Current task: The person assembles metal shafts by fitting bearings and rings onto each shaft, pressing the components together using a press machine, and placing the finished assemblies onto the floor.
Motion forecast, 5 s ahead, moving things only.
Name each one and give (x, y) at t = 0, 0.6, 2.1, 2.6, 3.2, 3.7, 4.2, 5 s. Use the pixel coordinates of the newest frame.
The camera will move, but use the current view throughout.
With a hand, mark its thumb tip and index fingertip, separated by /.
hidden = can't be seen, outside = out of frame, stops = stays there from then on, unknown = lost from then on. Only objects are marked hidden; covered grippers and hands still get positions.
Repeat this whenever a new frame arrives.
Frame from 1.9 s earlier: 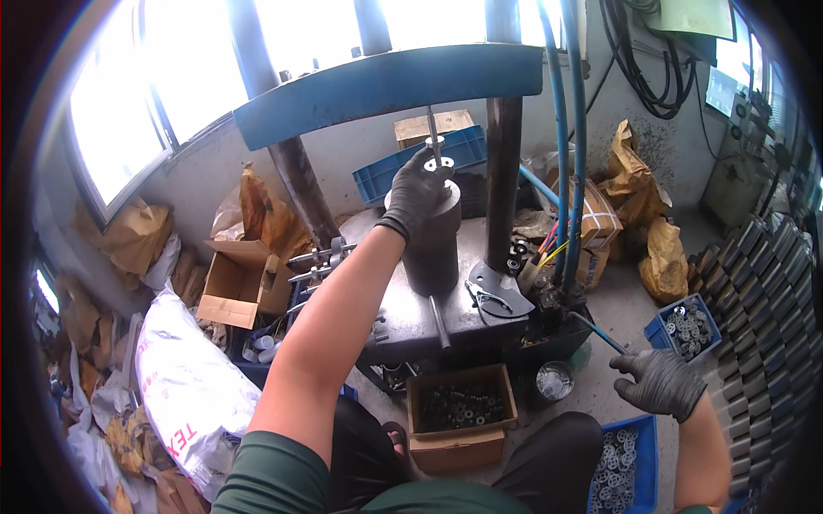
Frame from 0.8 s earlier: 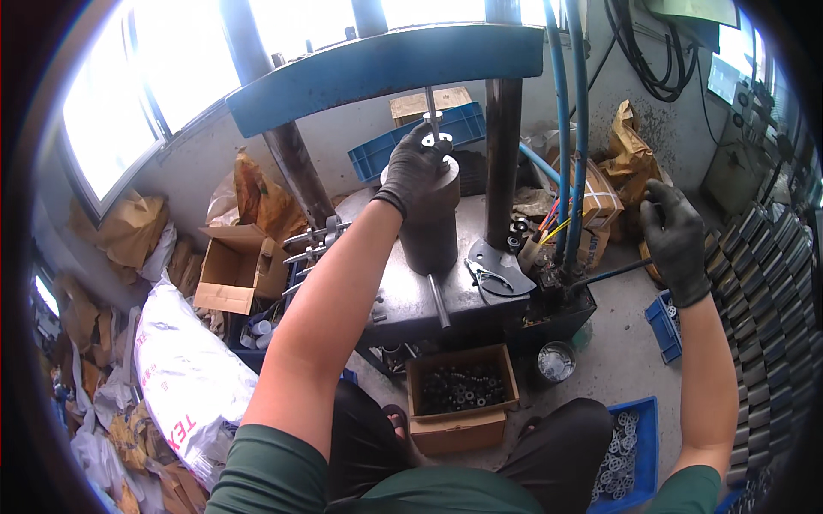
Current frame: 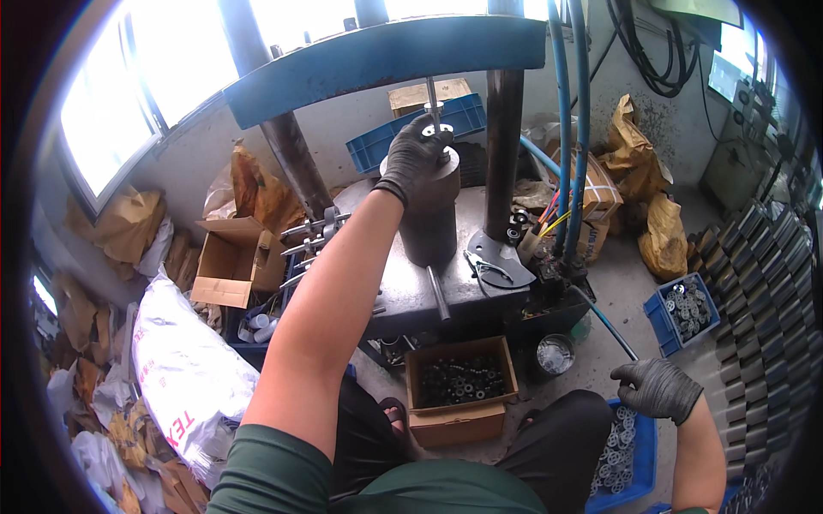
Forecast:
metal shaft with rotor disc: (436, 127) (439, 128) (435, 128) (462, 146) (499, 400) (473, 393) (483, 379) (660, 477)
blue press lever with ball knob: (611, 329) (612, 324) (615, 292) hidden hidden (624, 313) stops
left hand: (450, 132)/(441, 121) (457, 134)/(446, 124) (456, 142)/(441, 122) (495, 155)/(495, 142) (482, 423)/(483, 393) (475, 391)/(478, 363) (480, 388)/(485, 357) (420, 337)/(424, 320)
right hand: (627, 385)/(620, 371) (632, 371)/(624, 358) (669, 263)/(665, 238) unknown

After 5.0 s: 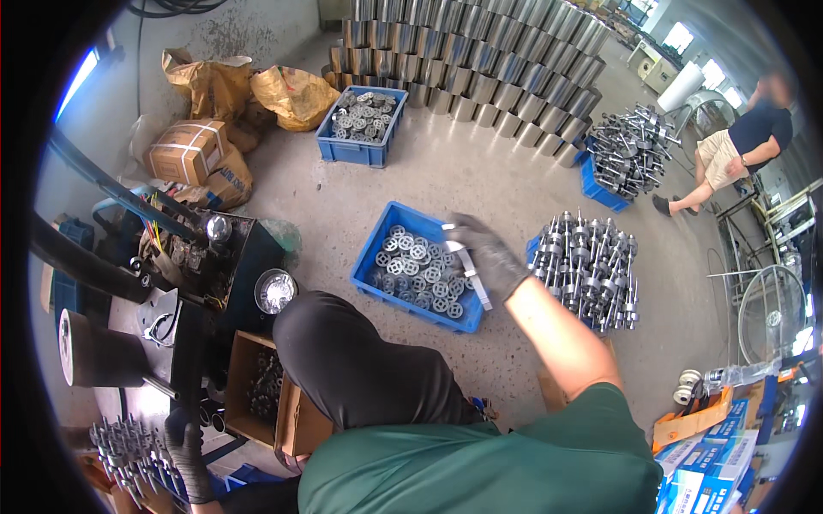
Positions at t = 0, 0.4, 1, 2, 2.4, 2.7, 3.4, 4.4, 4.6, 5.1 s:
metal shaft with rotor disc: (464, 261) (575, 252) hidden hidden hidden hidden hidden hidden hidden hidden
metal shaft with rotor disc: (173, 458) (173, 458) (173, 458) (147, 443) (183, 416) (169, 403) (183, 419) (175, 403) (170, 396) (161, 389)
small metal bearing ring: hidden hidden hidden hidden hidden hidden hidden hidden (143, 398) (145, 378)
left hand: (191, 426)/(182, 411) (193, 420)/(189, 408) (154, 445)/(150, 436) (133, 447)/(127, 450) (159, 440)/(151, 447) (150, 427)/(148, 423) (155, 436)/(154, 429) (154, 431)/(150, 415) (156, 422)/(148, 408) (144, 413)/(143, 402)
right hand: (453, 233)/(446, 222) (555, 270)/(568, 245) (460, 220)/(458, 208) (251, 361)/(245, 353) (271, 394)/(244, 409) (275, 428)/(249, 435) (275, 410)/(250, 401) (166, 360)/(159, 347) (163, 355)/(153, 342) (166, 223)/(163, 218)

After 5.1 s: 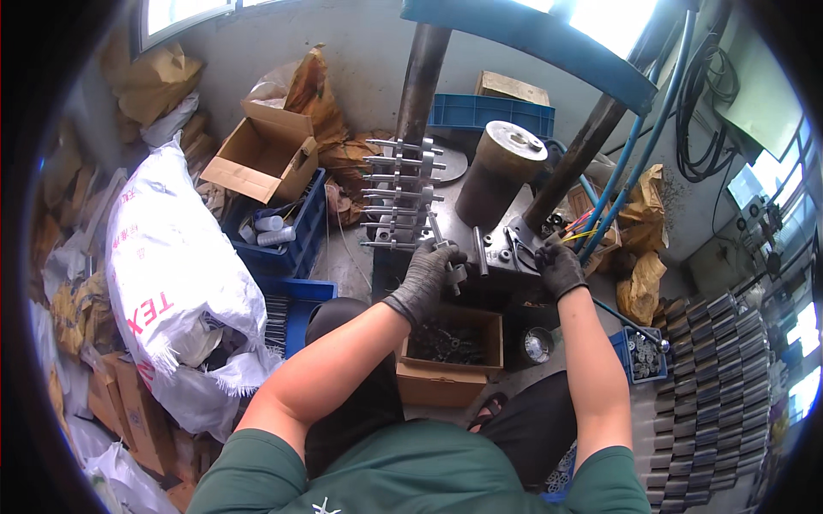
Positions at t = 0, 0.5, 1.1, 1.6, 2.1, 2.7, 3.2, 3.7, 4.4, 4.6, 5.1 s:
metal shaft with rotor disc: (445, 256) (420, 260) (423, 257) (466, 173) (499, 125) stops
blue press lever with ball knob: (626, 320) (626, 320) (626, 320) (613, 312) (602, 305) (596, 305) (580, 326) (583, 323) (583, 318) (594, 292) (585, 306)
small metal bearing ring: hidden (518, 180) (492, 149) (507, 150) (507, 150) hidden hidden hidden hidden hidden hidden
left hand: (456, 248)/(452, 242) (428, 256)/(432, 259) (428, 260)/(434, 261) (480, 200)/(473, 169) (508, 140)/(503, 121) (510, 137)/(505, 118) (509, 139)/(505, 117) (508, 139)/(503, 117) (510, 139)/(501, 123) stops
right hand: (561, 248)/(561, 244) (518, 187)/(516, 178) (494, 149)/(497, 146) (574, 263)/(576, 252) (606, 339)/(605, 329) (595, 347)/(591, 334) (580, 381)/(582, 379) (591, 371)/(586, 365) (600, 354)/(596, 346) (627, 287)/(627, 276) (609, 319)/(606, 307)

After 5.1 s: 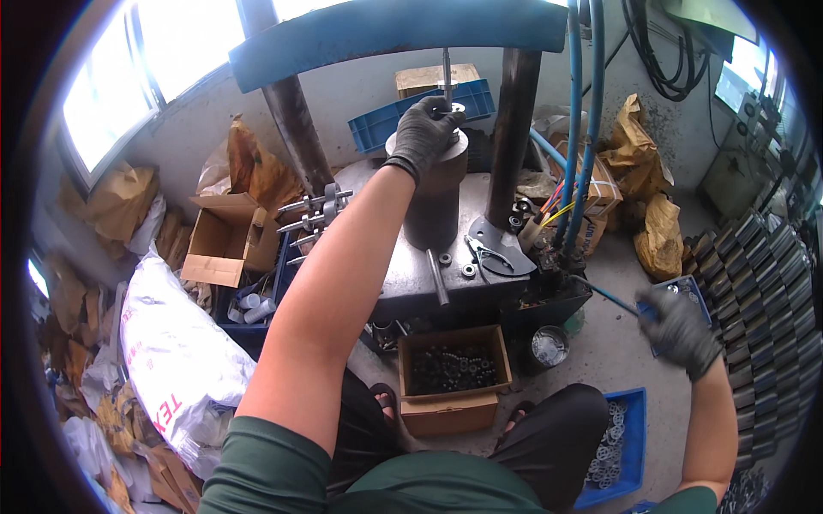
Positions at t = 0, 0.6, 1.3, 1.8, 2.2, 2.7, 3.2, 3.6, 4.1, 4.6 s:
metal shaft with rotor disc: (449, 104) (452, 104) (452, 106) (453, 106) (477, 229) (488, 360) (450, 324) (465, 341) (573, 410) outside
blue press lever with ball knob: (617, 301) (613, 321) (614, 317) (628, 241) (625, 267) (634, 312) stops
left hand: (466, 114)/(451, 107) (468, 116)/(454, 108) (470, 116)/(457, 109) (467, 122)/(458, 109) (483, 259)/(483, 231) (472, 351)/(496, 328) (456, 326)/(460, 296) (464, 343)/(472, 309) (484, 321)/(491, 302) (479, 347)/(491, 336)
right hand: (646, 319)/(642, 301) (630, 379)/(625, 365) (633, 377)/(629, 367) (653, 149)/(655, 132) (661, 210)/(662, 193) (516, 318)/(481, 330) (496, 305)/(472, 302) (499, 326)/(491, 320) (594, 379)/(571, 374) outside

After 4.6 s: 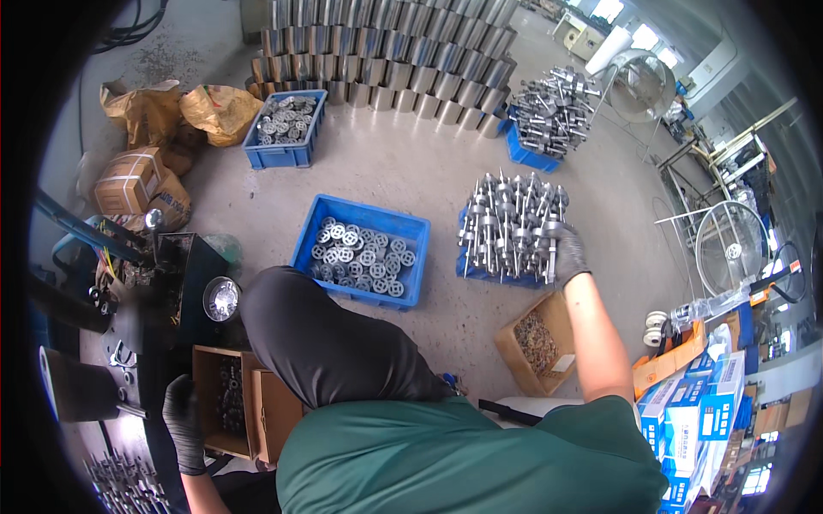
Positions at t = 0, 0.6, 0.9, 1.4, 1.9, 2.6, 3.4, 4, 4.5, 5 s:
left hand: (192, 394)/(184, 378) (192, 404)/(187, 387) outside outside outside/(369, 513) outside outside (145, 474)/(150, 465) (144, 456)/(155, 454) (153, 450)/(156, 454)
right hand: (548, 229)/(544, 220) (528, 292)/(532, 299) unknown

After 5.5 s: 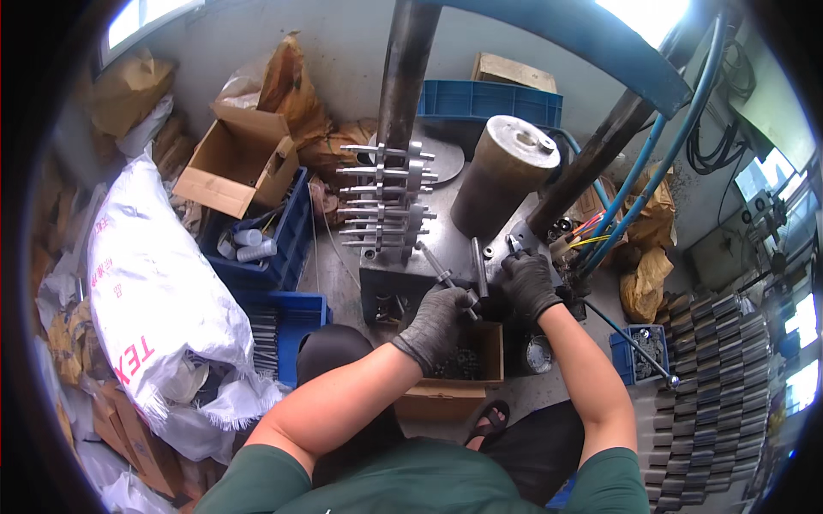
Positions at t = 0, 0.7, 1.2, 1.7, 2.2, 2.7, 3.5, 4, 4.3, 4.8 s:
metal shaft with rotor disc: (449, 283) (468, 284) (476, 278) (498, 246) (554, 114) (568, 114) (573, 116) (561, 113) stops
blue press lever with ball knob: (630, 341) (630, 341) (628, 336) (626, 332) (622, 331) (623, 332) (624, 331) (610, 350) (612, 346) (618, 340)
small metal bearing ring: (508, 263) (558, 135) (550, 137) (544, 141) (544, 141) (544, 141) hidden hidden hidden hidden
left hand: (467, 299)/(466, 289) (494, 303)/(492, 294) (490, 293)/(491, 284) (497, 270)/(491, 237) (541, 129)/(541, 102) (555, 133)/(550, 106) (558, 133)/(551, 107) (552, 130)/(542, 102) (555, 134)/(545, 105) (557, 131)/(547, 107)
right hand: (506, 275)/(508, 271) (562, 139)/(565, 131) (548, 140)/(555, 131) (642, 361)/(644, 348) (632, 376)/(624, 351) (627, 375)/(621, 358) (630, 376)/(625, 359) (612, 411)/(611, 404) (618, 403)/(614, 393) (630, 391)/(625, 377)

